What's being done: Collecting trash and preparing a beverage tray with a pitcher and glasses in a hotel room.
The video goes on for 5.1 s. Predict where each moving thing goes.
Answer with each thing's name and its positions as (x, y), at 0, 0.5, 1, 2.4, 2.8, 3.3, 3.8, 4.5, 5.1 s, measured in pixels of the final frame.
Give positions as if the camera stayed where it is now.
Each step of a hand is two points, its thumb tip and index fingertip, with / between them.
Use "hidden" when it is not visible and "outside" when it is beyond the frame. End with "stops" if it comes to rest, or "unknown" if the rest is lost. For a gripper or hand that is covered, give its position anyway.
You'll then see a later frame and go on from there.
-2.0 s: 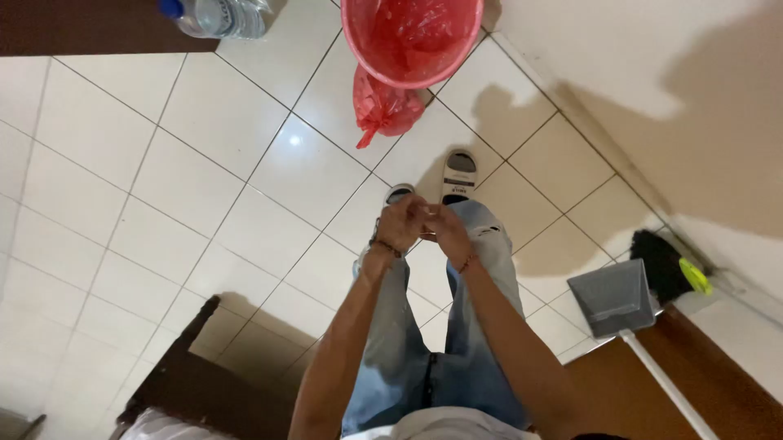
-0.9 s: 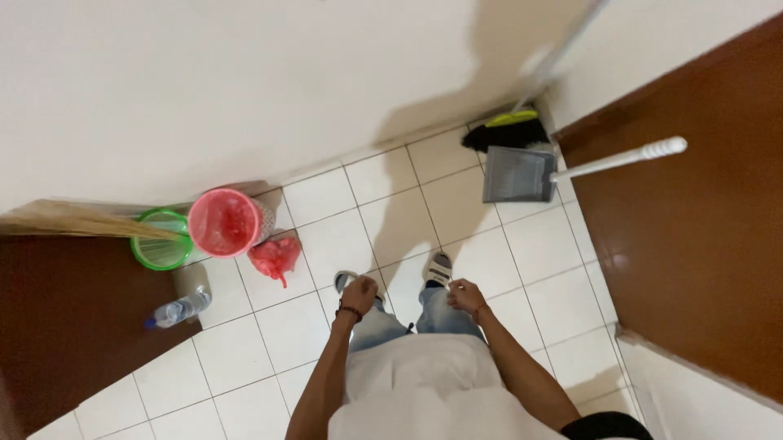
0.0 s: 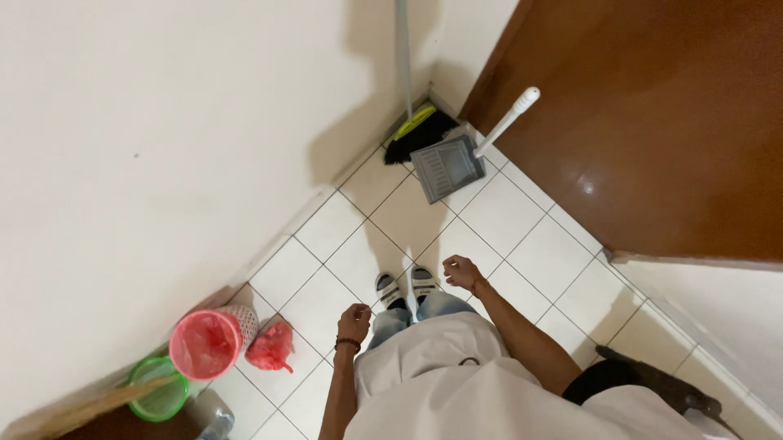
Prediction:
gray dustpan with white handle: (448, 167) (448, 167) (448, 167) (448, 167) (448, 167) (448, 167) (444, 161) (404, 201) (367, 206)
brown wooden door: (642, 128) (642, 128) (642, 128) (761, 136) (700, 126) stops
left hand: (368, 310)/(368, 308) (466, 237)/(466, 234) (760, 260)/outside outside (657, 186)/(673, 155) (501, 153)/(502, 134) (467, 163)/(463, 148) (456, 151)/(447, 132) (401, 161)/(386, 151)
right hand: (445, 265)/(443, 265) (565, 262)/(561, 252) outside outside (650, 206)/(646, 203) (527, 89)/(544, 68) (506, 127)/(503, 117) (451, 122)/(450, 109) (400, 18)/outside

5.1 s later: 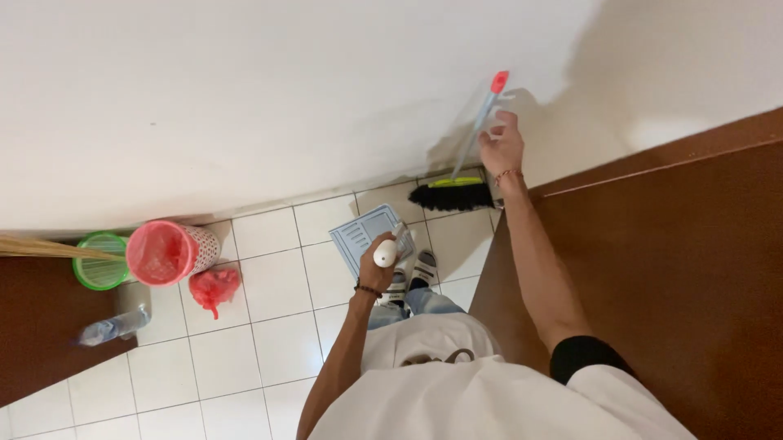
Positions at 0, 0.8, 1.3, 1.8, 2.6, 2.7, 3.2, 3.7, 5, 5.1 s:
gray dustpan with white handle: (367, 238) (372, 228) (374, 228) (344, 239) (322, 331) (322, 342) (309, 370) (312, 420) (335, 427) (332, 418)
lime-green broom with gray, red-tipped handle: (455, 191) (443, 195) (444, 225) (408, 279) (357, 385) (353, 398) (338, 439) outside outside outside
left hand: (399, 254)/(392, 236) (393, 245)/(389, 228) (362, 251)/(370, 236) (309, 302)/(322, 291) (264, 429)/(276, 418) (260, 438)/(272, 428) outside outside outside outside
right hand: (482, 134)/(495, 116) (472, 163)/(475, 165) (468, 245)/(470, 247) (376, 382)/(377, 381) outside outside outside outside outside outside

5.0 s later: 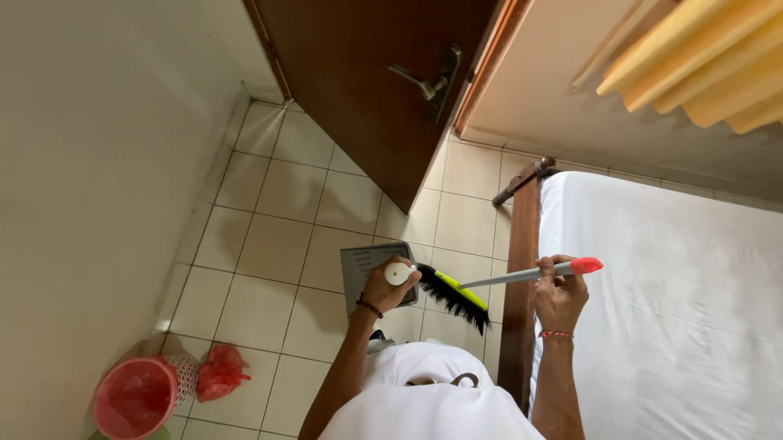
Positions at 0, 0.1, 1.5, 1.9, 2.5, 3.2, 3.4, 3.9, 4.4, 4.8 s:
gray dustpan with white handle: (376, 271) (359, 270) (315, 286) (317, 280) (316, 280) (293, 293) (283, 298) (256, 334) (234, 371) (230, 382)
lime-green broom with gray, red-tipped handle: (456, 295) (444, 289) hidden hidden (406, 198) (362, 233) (338, 254) (304, 294) (272, 296) (241, 290)
brown wooden door: (373, 79) (373, 79) (373, 79) (373, 79) (346, 55) (301, 61) (278, 58) (255, 95) (217, 126) (183, 133)
left hand: (420, 274)/(409, 268) (408, 271)/(397, 266) (349, 240)/(338, 249) (354, 232)/(341, 241) (351, 232)/(339, 241) (341, 237)/(328, 244) (328, 243)/(317, 250) (289, 270)/(282, 281) (260, 305)/(252, 313) (240, 315)/(230, 324)
right hand: (544, 259)/(545, 266) (534, 243)/(536, 250) unknown

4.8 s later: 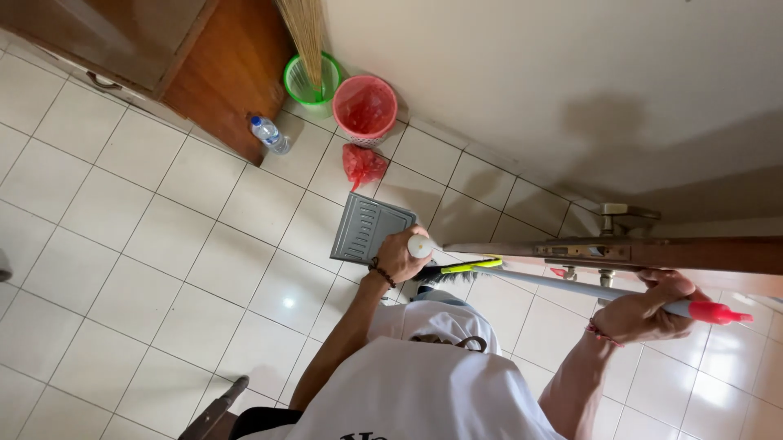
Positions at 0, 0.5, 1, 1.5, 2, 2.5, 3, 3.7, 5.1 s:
gray dustpan with white handle: (373, 231) (379, 226) (386, 229) (399, 241) (408, 263) (396, 276) (415, 298) (534, 318) outside
lime-green broom with gray, red-tipped handle: (462, 269) (475, 249) (491, 242) (498, 242) (506, 248) (508, 296) (543, 353) (641, 407) outside
brown wooden door: (648, 257) (654, 218) (655, 204) (652, 193) (665, 181) stops
left hand: (432, 250)/(426, 239) (436, 243)/(426, 233) (435, 245)/(424, 233) (442, 253)/(427, 249) (438, 269)/(427, 263) (431, 309)/(422, 299) (460, 339)/(447, 328) (545, 365)/(549, 354) outside
right hand: (696, 284)/(663, 279) (686, 215)/(655, 220) (666, 166)/(647, 172) (649, 158)/(631, 168) (645, 189)/(639, 195) (660, 269)/(658, 273) (728, 386)/(717, 387) outside outside

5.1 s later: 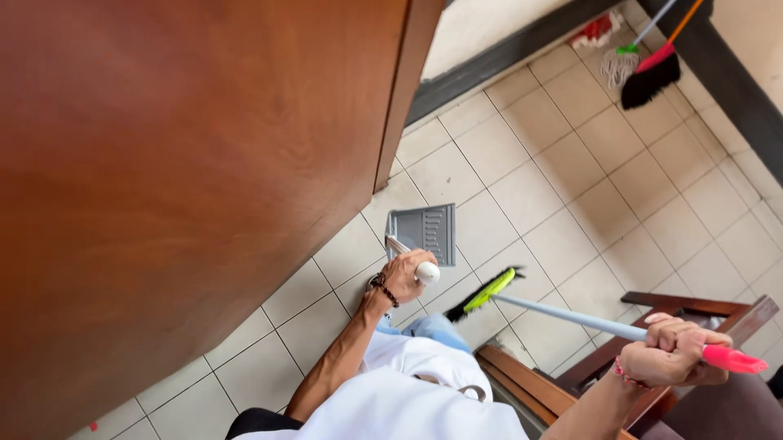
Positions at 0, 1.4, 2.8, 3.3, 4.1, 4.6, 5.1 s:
gray dustpan with white handle: (421, 235) (604, 45) outside outside outside outside outside
lime-green broom with gray, red-tipped handle: (488, 292) (690, 63) outside outside outside outside outside
left hand: (423, 275)/(433, 265) (614, 67)/(602, 64) outside outside outside outside outside
right hand: (698, 331)/(683, 351) outside outside outside outside outside outside

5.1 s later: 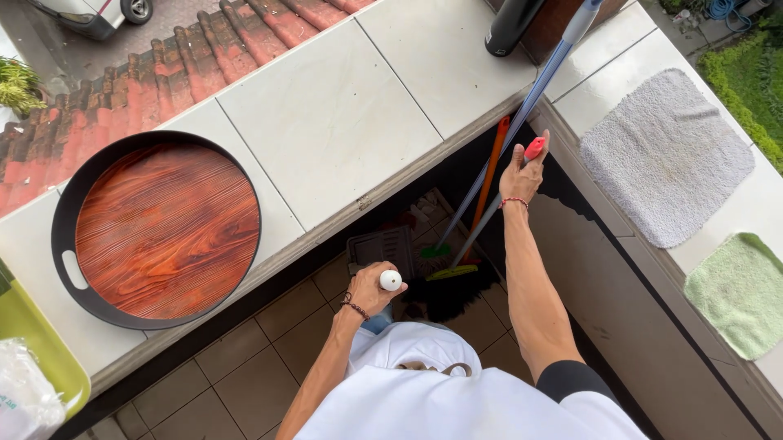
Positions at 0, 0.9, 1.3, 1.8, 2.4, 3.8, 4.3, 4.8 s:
gray dustpan with white handle: (380, 253) (394, 259) (422, 267) (457, 239) (452, 231) (444, 213) (442, 223) (438, 229)
lime-green broom with gray, red-tipped handle: (451, 276) (458, 277) (478, 297) (488, 319) (474, 295) (459, 272) (457, 284) (457, 284)
string mop with blue handle: (433, 254) (439, 254) (460, 266) (475, 283) (468, 267) (459, 250) (455, 263) (455, 263)
black broom with orange handle: (469, 258) (476, 267) (485, 290) (490, 307) (474, 287) (467, 262) (470, 273) (470, 273)
left hand: (405, 288)/(394, 278) (402, 282)/(393, 276) (413, 268)/(404, 265) (444, 245)/(436, 241) (444, 230)/(435, 223) (460, 246)/(449, 218) (447, 275)/(438, 238) (438, 280)/(428, 246)
right hand: (519, 144)/(547, 133) (510, 164)/(520, 157) (570, 269)/(591, 263) (582, 315)/(599, 311) (543, 247)/(555, 239) (487, 174)/(523, 163) (476, 250)/(500, 246) (475, 269)/(482, 264)

